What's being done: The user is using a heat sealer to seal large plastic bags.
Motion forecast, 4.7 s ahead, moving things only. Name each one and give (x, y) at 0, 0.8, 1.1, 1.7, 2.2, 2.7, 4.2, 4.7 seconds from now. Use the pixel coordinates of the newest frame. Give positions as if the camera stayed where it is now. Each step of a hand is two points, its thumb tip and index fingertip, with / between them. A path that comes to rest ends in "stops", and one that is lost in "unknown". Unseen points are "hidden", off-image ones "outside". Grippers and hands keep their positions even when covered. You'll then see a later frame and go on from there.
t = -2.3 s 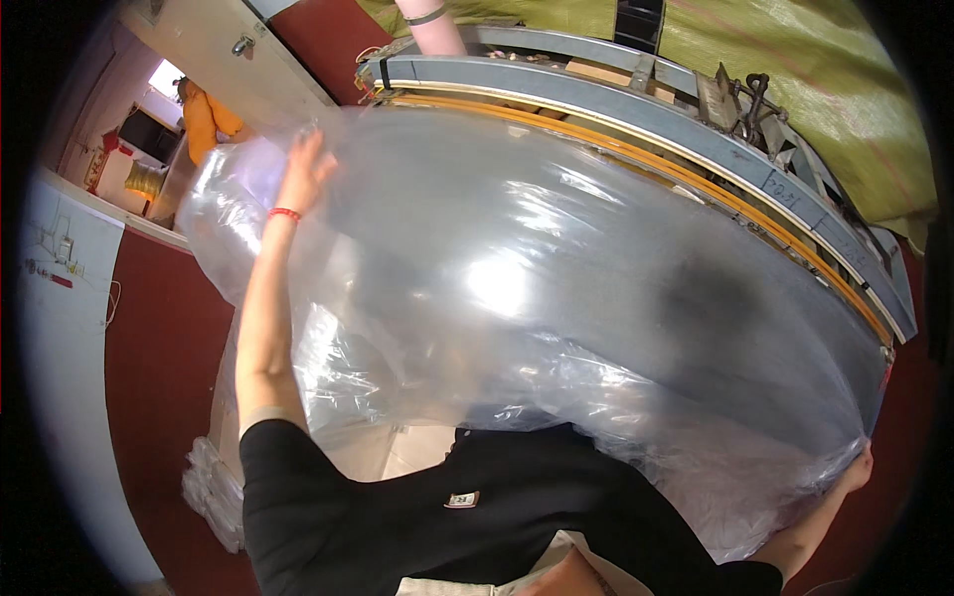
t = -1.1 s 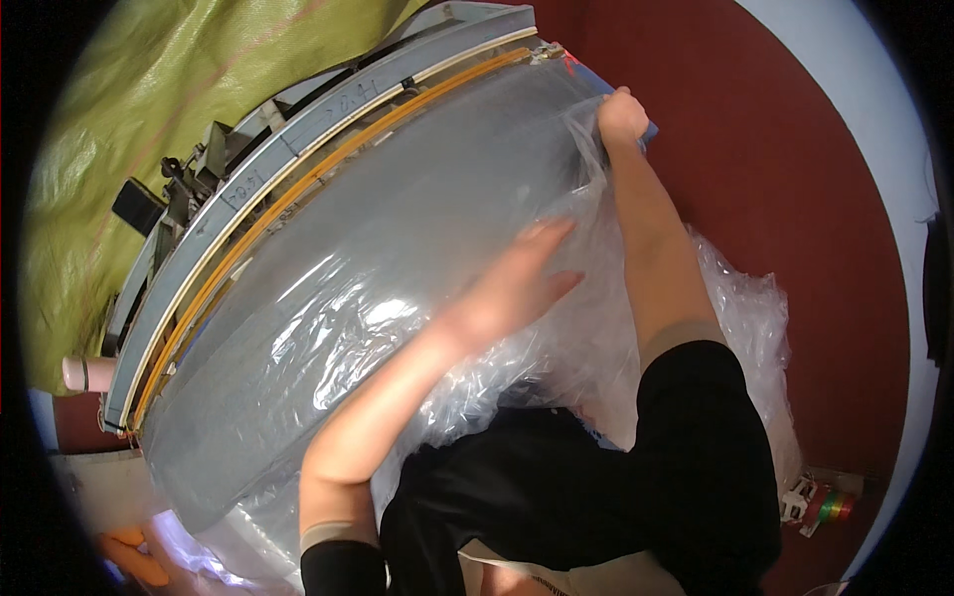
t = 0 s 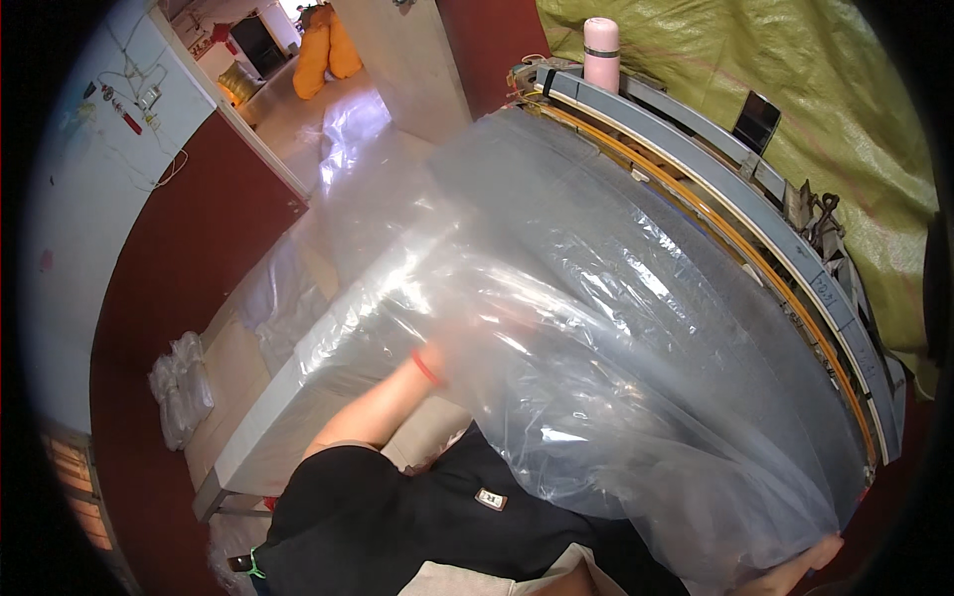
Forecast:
large clear plastic bag film: (537, 350) (598, 354) (596, 369) (564, 392) (607, 374) (625, 381) (702, 382) (632, 360)
left hand: (476, 309)/(485, 284) (538, 211)/(568, 193) (528, 177)/(541, 139) (550, 258)/(554, 247) (591, 187)/(588, 183) (592, 189)/(592, 185) (561, 128)/(561, 127) (542, 190)/(542, 184)
right hand: (846, 516)/(841, 526) (837, 537)/(832, 546) (837, 538)/(833, 547) (837, 537)/(834, 547) (836, 555)/(831, 557) unknown

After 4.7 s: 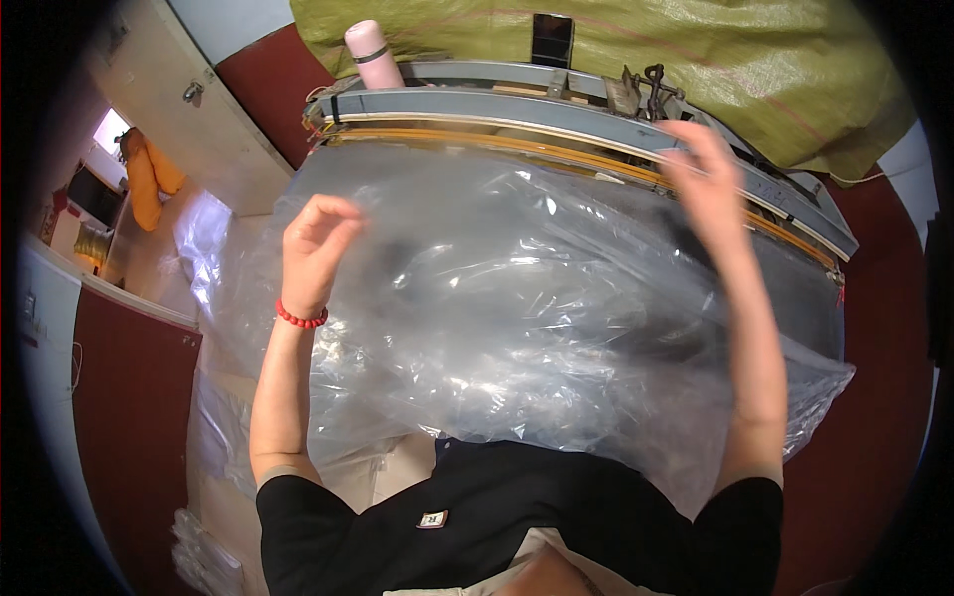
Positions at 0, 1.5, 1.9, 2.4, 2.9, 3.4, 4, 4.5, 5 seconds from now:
large clear plastic bag film: (529, 328) (645, 338) (601, 364) (642, 337) (600, 319) (556, 326) (528, 341) (539, 330) (536, 320)
left hand: (357, 219)/(355, 214) (320, 168)/(301, 156) (594, 292)/(605, 244) (541, 209)/(580, 206) (348, 169)/(367, 136) (288, 207)/(289, 161) (357, 232)/(387, 229) (376, 243)/(371, 235) (380, 183)/(372, 167)
right hand: (682, 159)/(684, 132) (844, 362)/(845, 368) (843, 355)/(845, 363) stops

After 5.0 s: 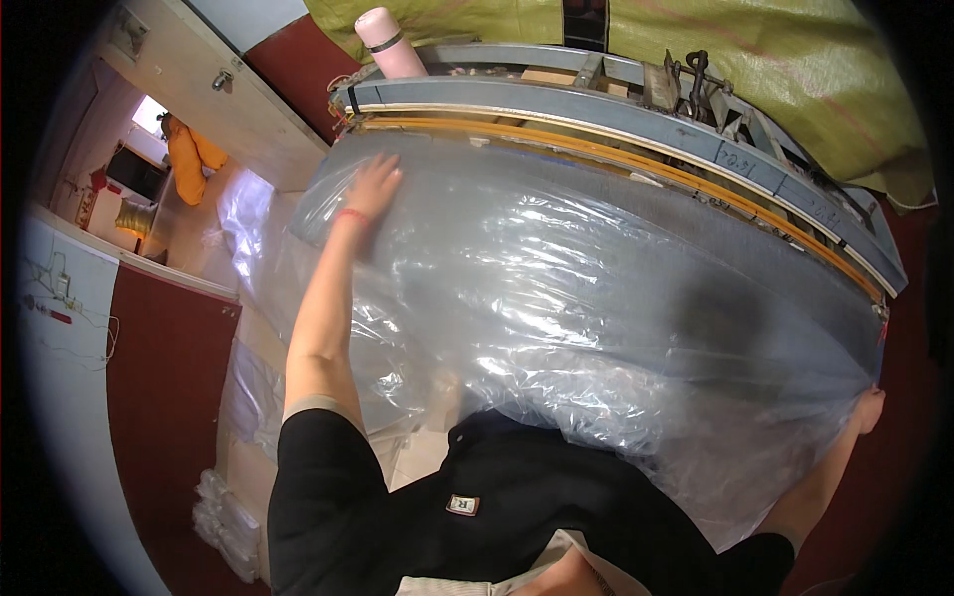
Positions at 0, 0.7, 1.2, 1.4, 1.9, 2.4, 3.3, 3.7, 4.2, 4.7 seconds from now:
large clear plastic bag film: (552, 328) (566, 312) (656, 312) (657, 314) (667, 294) (653, 299) (538, 371) (511, 385) (542, 357) (555, 319)
left hand: (399, 178)/(392, 160) (436, 158)/(406, 137) (383, 110)/(384, 124) (385, 132)/(385, 140) (376, 120)/(376, 130) (371, 135)/(363, 160) (479, 232)/(481, 235) (479, 229)/(457, 232) (305, 301)/(308, 293) (337, 182)/(301, 164)
right hand: (877, 385)/(876, 391) (877, 386)/(875, 393) (901, 363)/(897, 367) (880, 318)/(878, 325) (880, 302)/(880, 309) (883, 315)/(878, 315) (541, 235)/(525, 207) (488, 233)/(482, 233) (846, 285)/(847, 277) (876, 376)/(875, 383)

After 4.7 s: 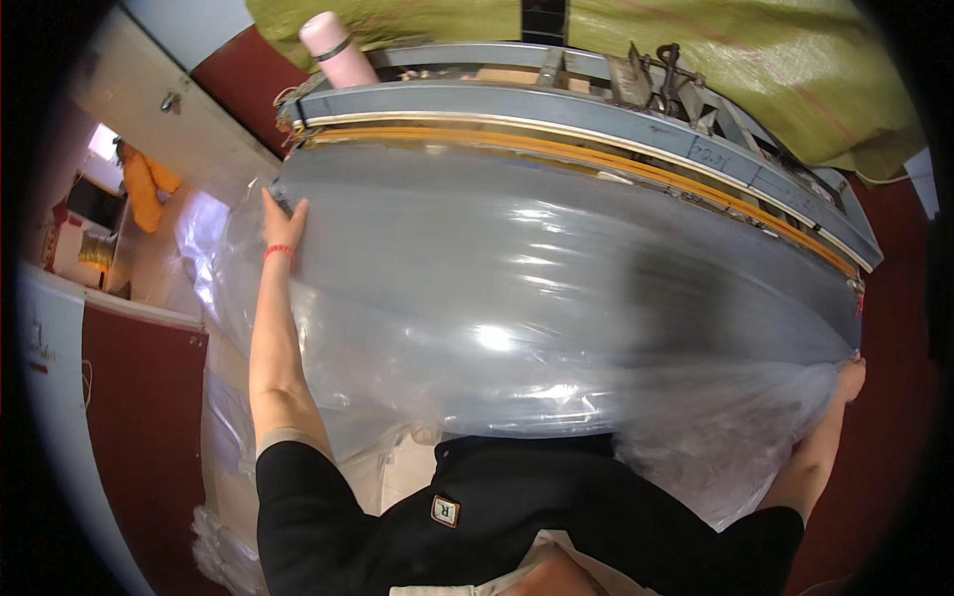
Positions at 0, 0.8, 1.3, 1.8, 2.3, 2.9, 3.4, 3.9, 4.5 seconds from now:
large clear plastic bag film: (537, 328) (665, 374) (706, 379) (590, 426) (555, 367) (558, 340) (577, 336) (637, 336) (649, 302)
left hand: (299, 197)/(261, 181) (748, 361)/(761, 342) (728, 504)/(730, 502) (269, 420)/(263, 387) (170, 209)/(167, 208) (350, 240)/(352, 219) (465, 200)/(457, 196) (424, 151)/(424, 161) (383, 127)/(381, 136)
right hand: (859, 353)/(858, 360) (860, 344)/(857, 356) (858, 342)/(854, 350) (861, 345)/(860, 351) (861, 342)/(859, 351) (861, 345)/(859, 352) (871, 364)/(866, 363) (883, 351)/(881, 345) (850, 266)/(849, 272)

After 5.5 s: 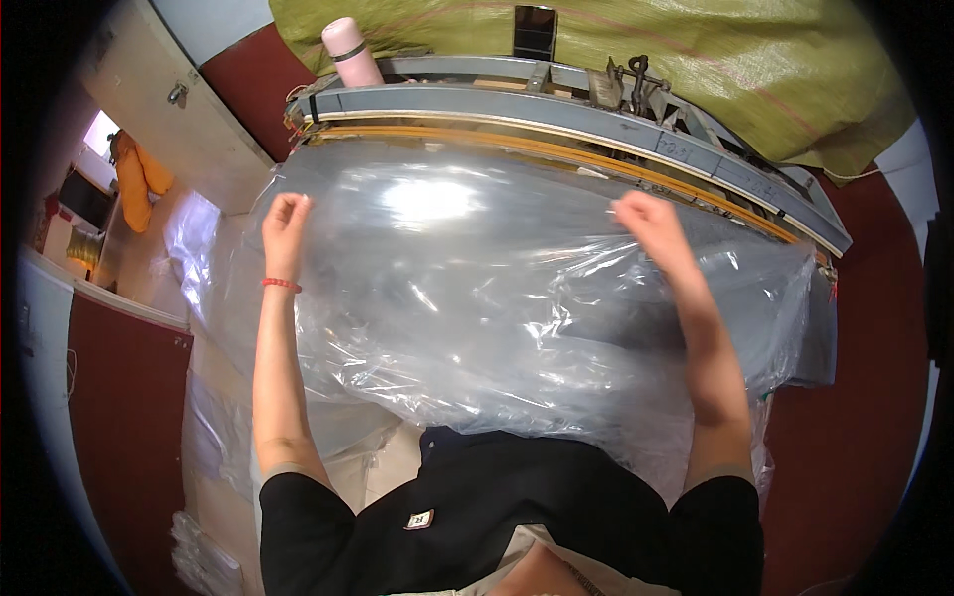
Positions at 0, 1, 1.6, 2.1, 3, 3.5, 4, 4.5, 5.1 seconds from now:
large clear plastic bag film: (514, 305) (572, 345) (562, 314) (551, 334) (548, 340) (563, 330) (580, 309) (584, 296) (578, 299)
left hand: (304, 204)/(303, 204) (442, 344)/(447, 319) (405, 217)/(417, 174) (407, 309)/(409, 300) (439, 208)/(448, 199) (448, 181)/(449, 171) (389, 134)/(396, 139) (393, 128)/(392, 136) (386, 137)/(381, 137)
right hand: (617, 214)/(621, 220) (808, 320)/(810, 329) (808, 325)/(810, 332) (809, 326)/(810, 333) (809, 326)/(810, 333) (809, 328)/(810, 334) (825, 296)/(821, 290) (789, 233)/(788, 240) (795, 246)/(793, 253)

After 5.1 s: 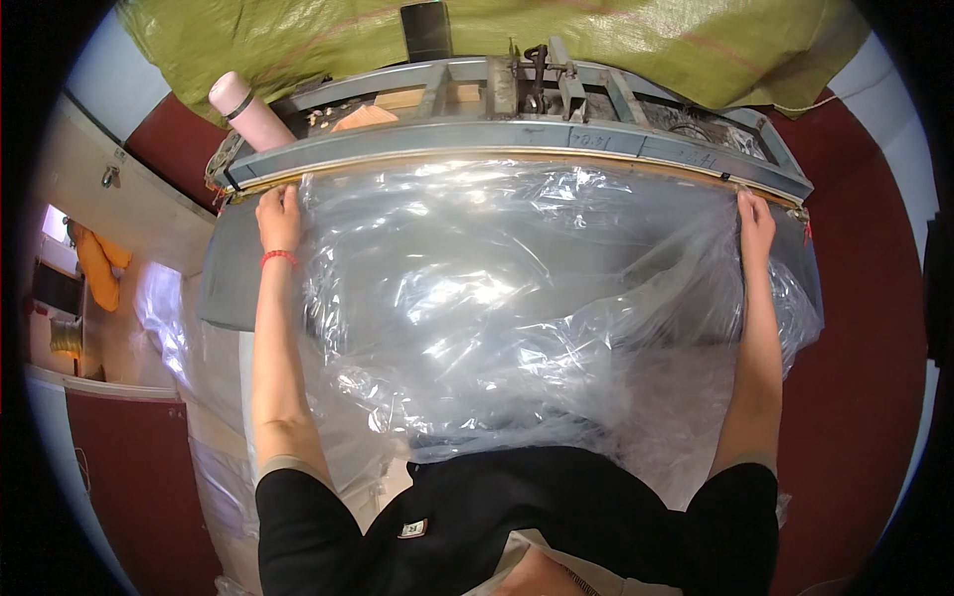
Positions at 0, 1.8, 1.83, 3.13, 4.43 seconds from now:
large clear plastic bag film: (514, 313) (488, 406) (484, 407) (500, 334) (621, 401)
left hand: (290, 189)/(286, 190) (332, 417)/(330, 412) (305, 411)/(304, 405) (247, 245)/(232, 238) (550, 408)/(567, 390)
right hand: (747, 197)/(746, 204) (809, 192)/(798, 179) (806, 195)/(795, 184) (802, 266)/(804, 275) (791, 255)/(791, 261)

